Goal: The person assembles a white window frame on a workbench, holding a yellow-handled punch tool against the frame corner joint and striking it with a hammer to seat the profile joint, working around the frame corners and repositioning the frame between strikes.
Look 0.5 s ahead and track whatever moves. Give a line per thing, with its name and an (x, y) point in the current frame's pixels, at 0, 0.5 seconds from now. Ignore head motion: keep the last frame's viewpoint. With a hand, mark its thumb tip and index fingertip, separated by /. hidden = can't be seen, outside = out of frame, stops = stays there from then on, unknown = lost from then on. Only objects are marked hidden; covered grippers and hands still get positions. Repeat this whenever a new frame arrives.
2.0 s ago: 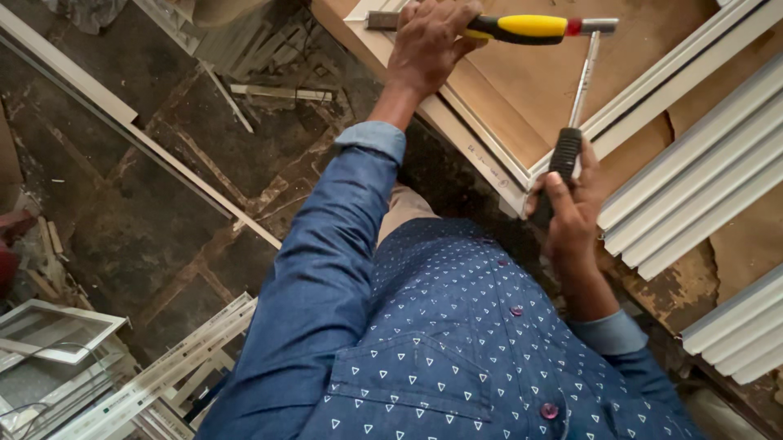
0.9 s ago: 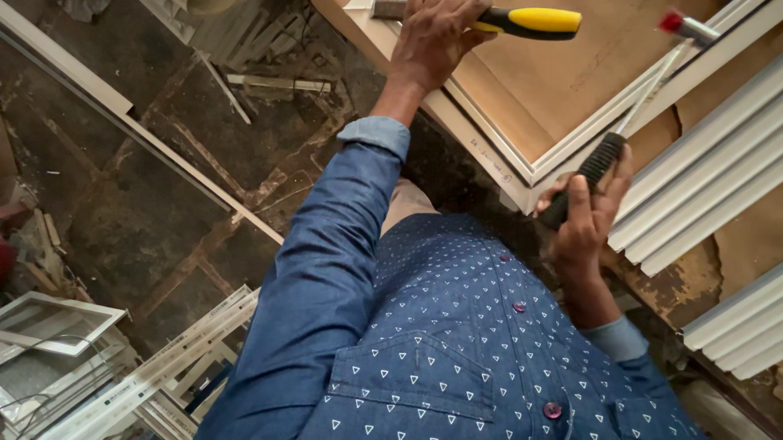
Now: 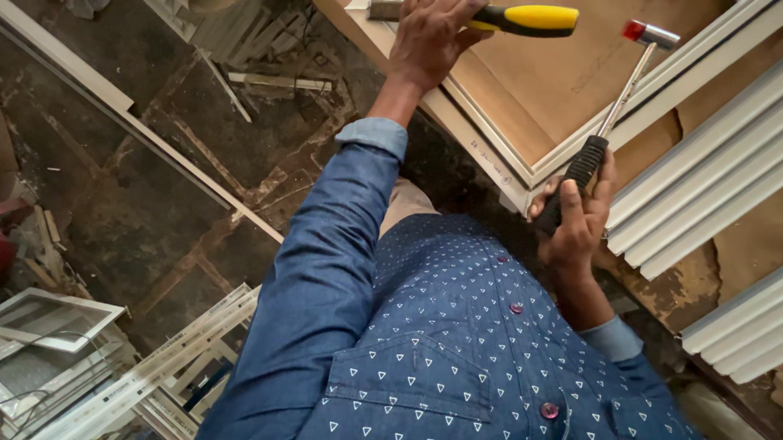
red-tipped hammer with black grip: (603, 132) (582, 126)
right hand: (567, 184)/(602, 149) (554, 179)/(576, 145)

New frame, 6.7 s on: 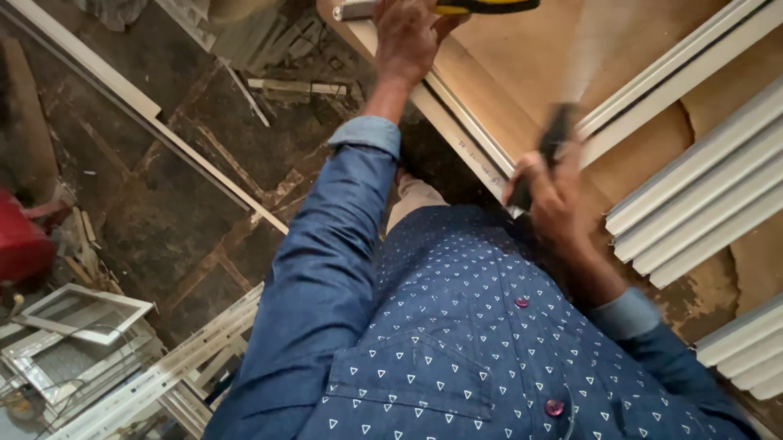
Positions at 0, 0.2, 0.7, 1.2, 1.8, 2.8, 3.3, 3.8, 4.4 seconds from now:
yellow-handled chisel: (450, 5) outside (455, 40) (359, 43) (382, 47) outside (447, 114) (509, 80) (473, 33)
red-tipped hammer with black grip: (563, 108) (595, 93) (600, 97) (659, 143) (685, 184) (678, 194) (691, 192) (669, 159) (614, 107)
white window frame: (449, 122) (449, 122) (449, 122) (452, 117) (451, 118) (465, 145) (469, 139) (450, 131) (441, 118)
left hand: (464, 13)/outside (460, 12)/outside (451, 49)/(443, 36) (374, 54)/(359, 54) (390, 61)/(378, 63) outside (440, 125)/(475, 102) (504, 89)/(526, 61) (476, 45)/(470, 12)
right hand: (544, 154)/(588, 113) (548, 146)/(592, 104) (554, 147)/(597, 111) (599, 172)/(653, 160) (623, 202)/(685, 202) (623, 208)/(681, 208) (631, 211)/(689, 208) (610, 184)/(670, 173) (571, 153)/(614, 127)

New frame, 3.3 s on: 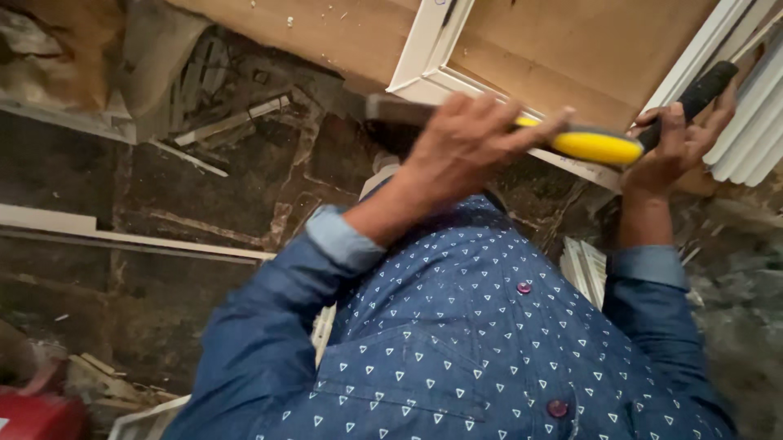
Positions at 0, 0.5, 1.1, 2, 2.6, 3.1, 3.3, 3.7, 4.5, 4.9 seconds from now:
yellow-handled chisel: (520, 125) (555, 56) (493, 18) (478, 20) (467, 15) (458, 14) (457, 13) (453, 12) (446, 15) (447, 14)
red-tipped hammer with black grip: (722, 73) (704, 56) (638, 27) (622, 88) (657, 72) (670, 86) (592, 97) (588, 93) (611, 88) (645, 77)
white window frame: (514, 122) (531, 141) (568, 154) stops
left hand: (509, 134)/(559, 106) (549, 65)/(573, 31) (494, 28)/outside (481, 23)/(469, 2) (470, 26)/(458, 6) (462, 25)/outside (461, 24)/outside (451, 26)/outside (452, 26)/(434, 8) (453, 25)/(435, 1)
right hand: (671, 112)/(720, 87) (654, 101)/(704, 66) (610, 88)/(638, 43) (611, 145)/(640, 88) (624, 135)/(637, 95) (623, 134)/(652, 90) (582, 160)/(598, 103) (588, 147)/(607, 95) (602, 144)/(622, 95) (612, 132)/(635, 91)

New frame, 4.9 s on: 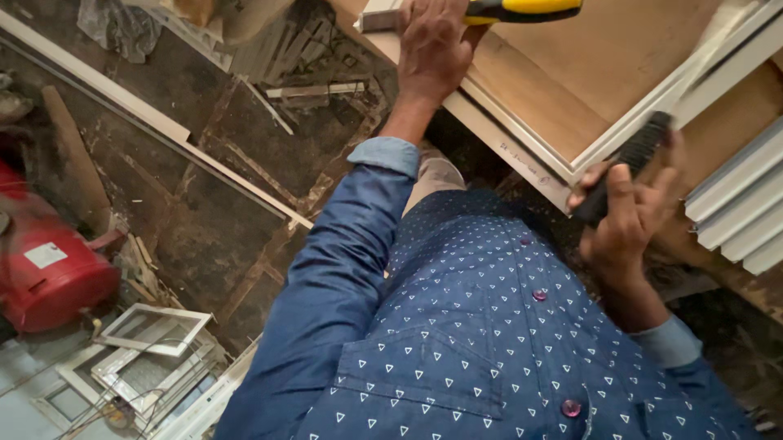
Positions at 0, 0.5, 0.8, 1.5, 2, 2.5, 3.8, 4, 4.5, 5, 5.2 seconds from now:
yellow-handled chisel: (477, 11) (476, 9) (474, 10) (461, 8) (494, 22) (492, 19) (488, 14) (498, 25) stops
red-tipped hammer with black grip: (661, 120) (606, 124) (655, 120) (632, 109) (679, 92) (680, 91) (628, 129) (619, 127) (627, 118) (632, 116) (636, 121)
left hand: (482, 24)/outside (479, 22)/outside (477, 22)/outside (470, 19)/outside (489, 33)/outside (492, 29)/outside (490, 25)/outside (496, 36)/(494, 2) (503, 32)/outside (502, 37)/(498, 3) (506, 38)/(499, 5)
right hand: (607, 168)/(652, 136) (583, 180)/(629, 136) (588, 170)/(641, 130) (603, 170)/(645, 123) (624, 146)/(678, 116) (630, 149)/(683, 118) (591, 194)/(638, 149) (580, 190)/(624, 144) (586, 175)/(629, 134) (589, 173)/(635, 134) (602, 182)/(647, 141)

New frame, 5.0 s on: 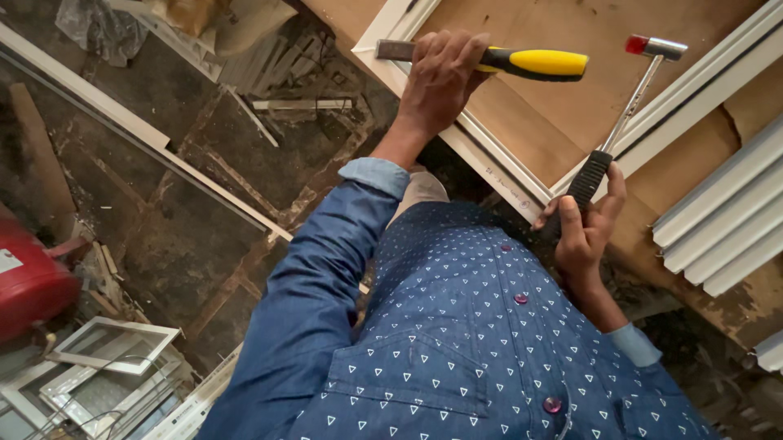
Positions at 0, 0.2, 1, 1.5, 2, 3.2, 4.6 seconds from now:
yellow-handled chisel: (489, 59) (491, 58) (486, 55) (484, 51) (484, 50) (476, 45) (474, 36)
red-tipped hammer with black grip: (606, 148) (609, 152) (582, 167) (626, 168) (599, 157) (569, 149) (644, 104)
left hand: (490, 70)/(487, 39) (493, 70)/(488, 41) (491, 66)/(482, 42) (490, 60)/(479, 40) (486, 55)/(478, 35) (468, 50)/(472, 35) (479, 48)/(482, 15)
right hand: (567, 199)/(608, 164) (579, 207)/(618, 171) (559, 227)/(602, 186) (574, 213)/(618, 176) (564, 209)/(596, 168) (562, 199)/(592, 160) (593, 158)/(641, 128)

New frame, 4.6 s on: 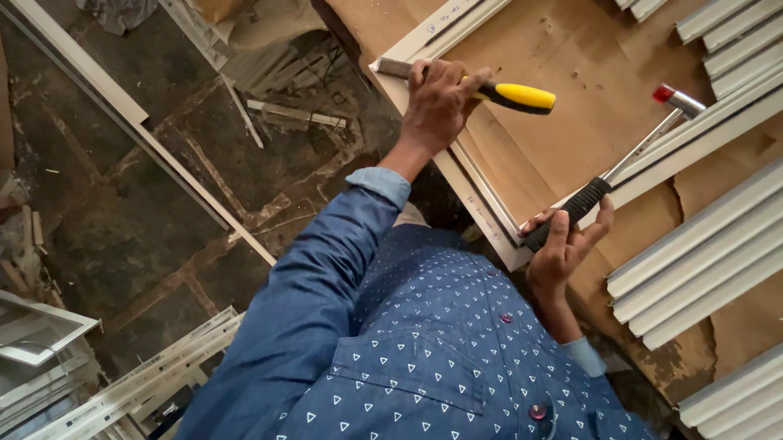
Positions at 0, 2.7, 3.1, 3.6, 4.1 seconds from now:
yellow-handled chisel: (477, 87) (441, 90) (403, 94) (363, 74) (362, 70)
red-tipped hammer with black grip: (609, 176) hidden (653, 251) (604, 269) (604, 298)
white window frame: (455, 169) outside (471, 194) (447, 181) (442, 190)
left hand: (479, 98)/(488, 71) (465, 119)/(443, 113) (415, 129)/(408, 123) (379, 107)/(372, 100) (378, 98)/(367, 94)
right hand: (562, 214)/(604, 196) (594, 153)/(646, 152) (594, 264)/(647, 271) (583, 274)/(622, 266) (559, 300)/(586, 303)

